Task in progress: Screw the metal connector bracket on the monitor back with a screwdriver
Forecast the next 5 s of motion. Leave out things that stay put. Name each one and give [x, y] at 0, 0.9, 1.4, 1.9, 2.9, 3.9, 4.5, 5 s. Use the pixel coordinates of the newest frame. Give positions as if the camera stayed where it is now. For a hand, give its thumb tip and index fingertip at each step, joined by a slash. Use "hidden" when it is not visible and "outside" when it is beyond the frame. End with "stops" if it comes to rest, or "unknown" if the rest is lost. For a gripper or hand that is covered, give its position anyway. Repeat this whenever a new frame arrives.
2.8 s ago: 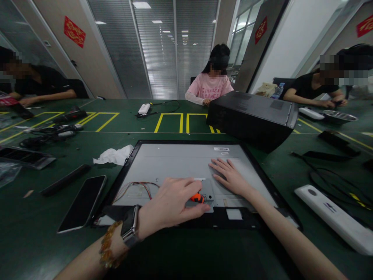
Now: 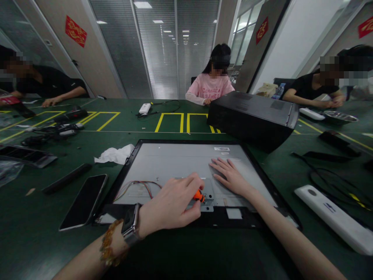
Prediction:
orange and black screwdriver: [199, 196] [194, 191] [197, 191] [198, 190] [177, 180] [181, 182] [183, 185] [183, 187]
left hand: [198, 202]/[202, 194] [203, 195]/[194, 190] [199, 195]/[201, 192] [201, 195]/[201, 191] [181, 179]/[182, 179] [185, 181]/[184, 180] [191, 182]/[186, 185] [190, 185]/[189, 190]

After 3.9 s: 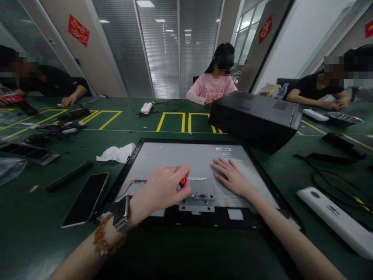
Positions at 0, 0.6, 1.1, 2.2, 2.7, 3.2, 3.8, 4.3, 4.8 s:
orange and black screwdriver: [183, 181] [185, 185] [184, 187] [184, 185] [181, 192] [182, 184] [181, 186] [181, 190] [182, 187]
left hand: [186, 181]/[186, 180] [193, 182]/[187, 185] [192, 185]/[191, 190] [184, 188]/[195, 187] [188, 174]/[181, 177] [182, 185]/[188, 183] [185, 184]/[190, 184] [180, 195]/[188, 191] [183, 187]/[188, 189]

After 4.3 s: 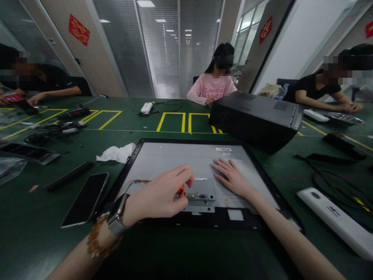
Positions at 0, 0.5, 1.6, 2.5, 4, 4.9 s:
orange and black screwdriver: [181, 191] [182, 188] [179, 190] [179, 187] hidden [182, 181]
left hand: [181, 195]/[189, 191] [184, 187]/[188, 189] [193, 190]/[184, 183] [199, 190]/[174, 189] [188, 180]/[190, 176] [181, 183]/[186, 181]

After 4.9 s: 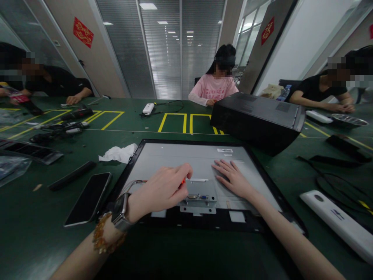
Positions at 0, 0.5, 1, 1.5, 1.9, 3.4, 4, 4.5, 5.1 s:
orange and black screwdriver: [184, 182] [185, 184] [186, 193] [185, 187] [185, 183] [184, 193] [187, 190] [190, 188] [186, 191]
left hand: [183, 184]/[188, 182] [195, 182]/[194, 181] [186, 195]/[189, 194] [201, 191]/[184, 189] [199, 180]/[184, 185] [203, 193]/[182, 193] [199, 191]/[209, 182] [188, 193]/[191, 190] [198, 194]/[186, 186]

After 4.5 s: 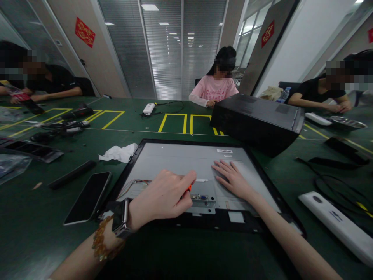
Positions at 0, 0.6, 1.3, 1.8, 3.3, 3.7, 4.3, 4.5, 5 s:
orange and black screwdriver: [189, 188] [186, 191] [188, 192] [186, 190] [186, 193] [187, 190] [184, 190] [183, 192] [186, 183]
left hand: [187, 193]/[191, 190] [198, 194]/[186, 186] [191, 193]/[191, 195] [192, 188]/[189, 186] [192, 194]/[190, 193] [189, 189]/[191, 188] [189, 188]/[187, 192] [184, 195]/[190, 194] [191, 183]/[188, 180]

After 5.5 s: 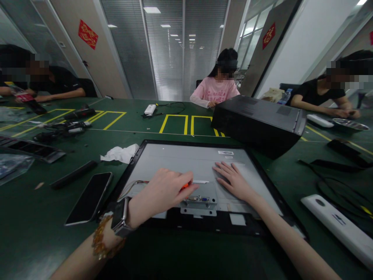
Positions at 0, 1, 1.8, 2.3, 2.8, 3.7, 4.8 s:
orange and black screwdriver: [185, 186] [182, 194] [183, 186] [185, 189] [184, 188] [185, 187] [185, 185]
left hand: [194, 184]/[187, 188] [189, 198]/[190, 193] [194, 188]/[184, 187] [188, 192]/[192, 187] [187, 187]/[190, 185] [184, 190]/[187, 188] [191, 183]/[183, 186]

